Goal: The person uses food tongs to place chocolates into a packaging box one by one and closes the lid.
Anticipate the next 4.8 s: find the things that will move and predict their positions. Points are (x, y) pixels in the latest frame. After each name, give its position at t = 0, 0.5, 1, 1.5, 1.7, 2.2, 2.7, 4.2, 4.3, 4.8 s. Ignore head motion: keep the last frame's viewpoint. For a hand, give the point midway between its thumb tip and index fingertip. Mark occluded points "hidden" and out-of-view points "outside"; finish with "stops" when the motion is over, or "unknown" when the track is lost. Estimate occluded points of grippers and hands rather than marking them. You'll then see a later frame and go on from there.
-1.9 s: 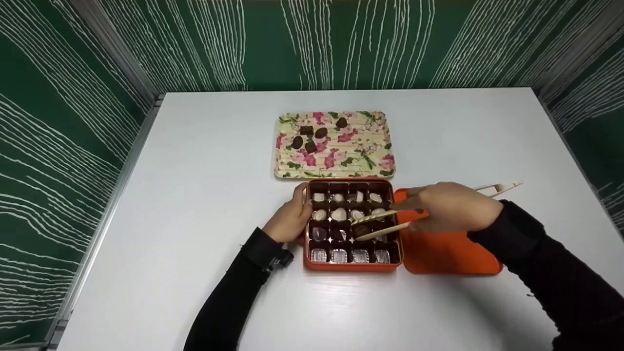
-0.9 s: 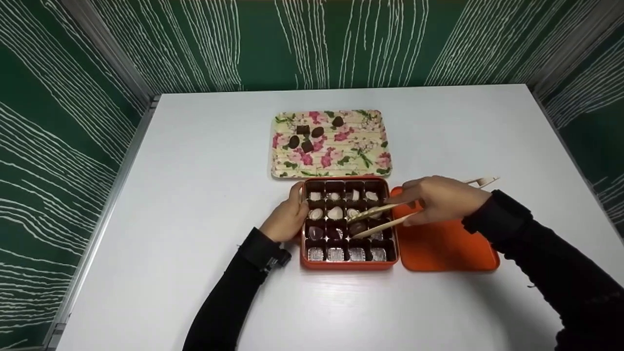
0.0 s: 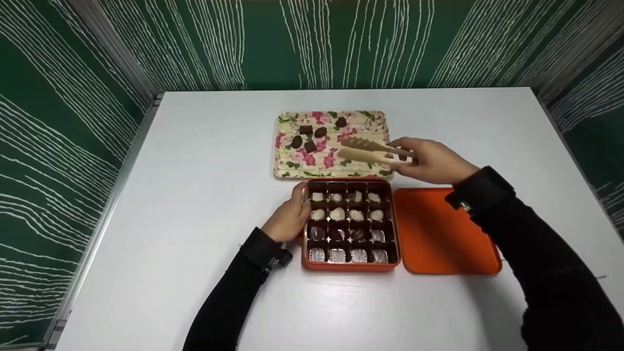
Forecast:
wooden food tongs: (392, 156) (358, 134) (357, 141) (354, 138) (347, 145) (358, 149) (404, 159) (434, 203) stops
square dark chocolate: (310, 146) (310, 146) (310, 146) (310, 146) (310, 146) (316, 148) (349, 159) (378, 231) stops
right hand: (402, 158) (366, 133) (363, 135) (362, 136) (352, 145) (360, 149) (403, 160) (430, 216) (431, 216) (431, 210)

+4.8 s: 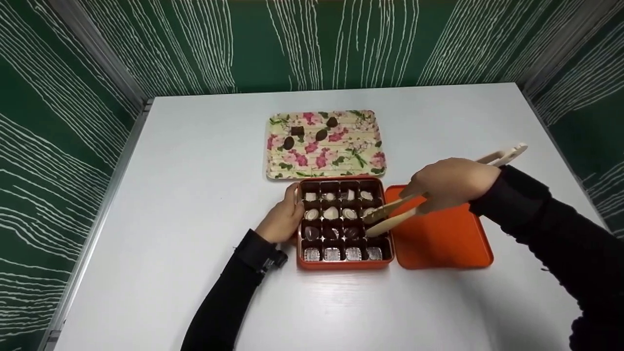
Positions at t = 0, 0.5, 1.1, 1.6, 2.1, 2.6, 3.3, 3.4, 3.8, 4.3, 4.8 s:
wooden food tongs: (427, 195) (396, 136) (367, 132) (359, 136) (369, 146) (380, 159) (382, 151) (383, 151) (385, 154) (372, 203) (368, 224)
almond-shaped dark chocolate: (322, 135) (322, 135) (322, 135) (320, 134) (331, 142) (337, 156) (337, 155) (337, 156) (332, 156) (312, 224) (310, 248)
right hand: (422, 206) (394, 138) (370, 131) (363, 134) (375, 148) (385, 158) (386, 150) (386, 150) (386, 153) (369, 205) (364, 231)

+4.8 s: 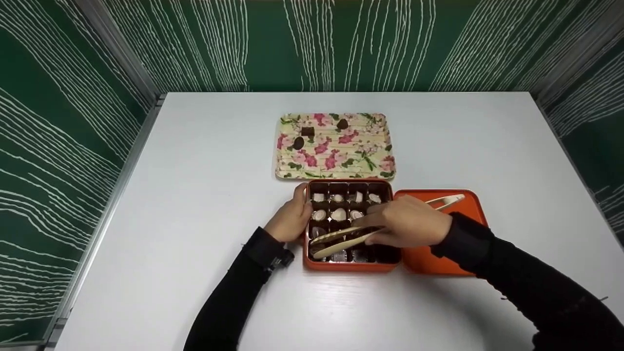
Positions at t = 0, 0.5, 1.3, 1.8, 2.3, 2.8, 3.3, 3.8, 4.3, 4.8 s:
wooden food tongs: (376, 227) (371, 224) (373, 222) (381, 138) (375, 134) (378, 138) (391, 147) (388, 150) (403, 164) (405, 221)
round dark chocolate: (342, 124) (342, 124) (342, 124) (343, 123) (344, 121) (345, 126) (351, 135) (350, 137) (356, 150) (342, 221)
right hand: (372, 234) (367, 232) (369, 224) (392, 139) (385, 131) (387, 136) (399, 144) (398, 147) (409, 160) (410, 220)

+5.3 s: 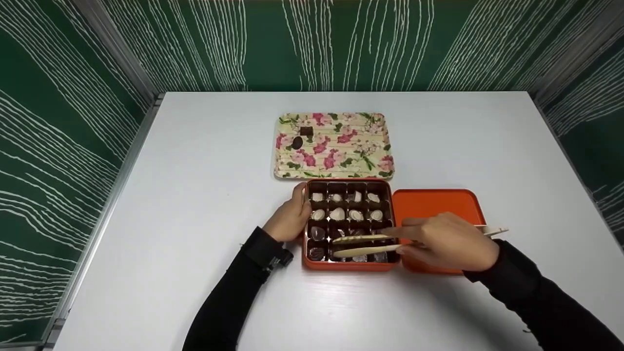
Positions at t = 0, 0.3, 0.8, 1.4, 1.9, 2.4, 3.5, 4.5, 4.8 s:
wooden food tongs: (404, 241) (404, 240) (401, 219) (372, 144) (353, 134) (344, 135) (439, 199) (430, 238) (427, 236)
rectangular dark chocolate: (306, 131) (306, 131) (306, 131) (306, 131) (306, 131) (305, 130) (364, 194) (360, 252) (359, 253)
right hand: (404, 241) (397, 242) (395, 219) (377, 142) (359, 133) (350, 133) (437, 200) (421, 242) (419, 240)

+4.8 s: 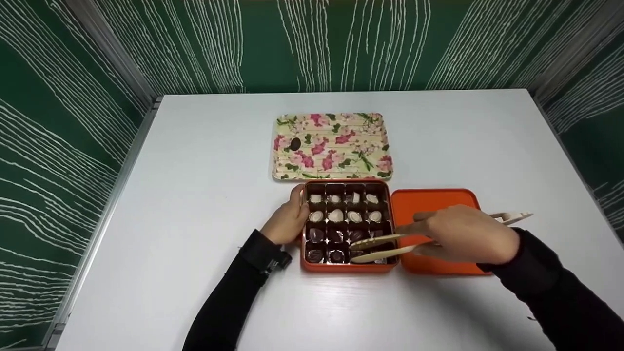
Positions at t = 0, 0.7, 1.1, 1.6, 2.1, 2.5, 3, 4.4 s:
wooden food tongs: (425, 237) (380, 167) (336, 145) (325, 148) (346, 144) (344, 146) (339, 152) (351, 153)
oval dark chocolate: (294, 144) (294, 144) (294, 144) (294, 144) (304, 145) (307, 146) (308, 146) (313, 146)
right hand: (417, 242) (385, 167) (345, 145) (335, 150) (349, 141) (351, 145) (348, 153) (357, 156)

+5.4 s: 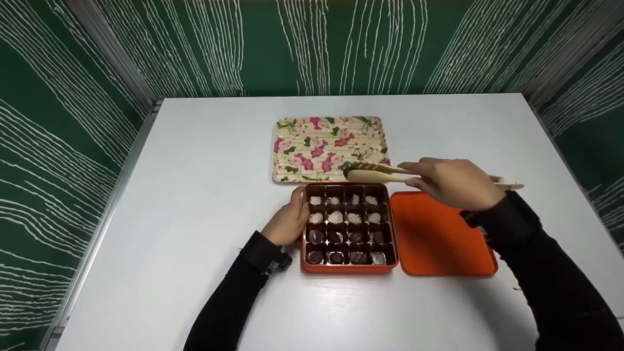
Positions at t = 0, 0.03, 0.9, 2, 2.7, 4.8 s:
wooden food tongs: (415, 176) (422, 179) (458, 243) (428, 165) (390, 156) (407, 158)
oval dark chocolate: (349, 173) (352, 176) (381, 257) stops
right hand: (415, 175) (420, 180) (448, 249) (431, 167) (399, 151) unknown

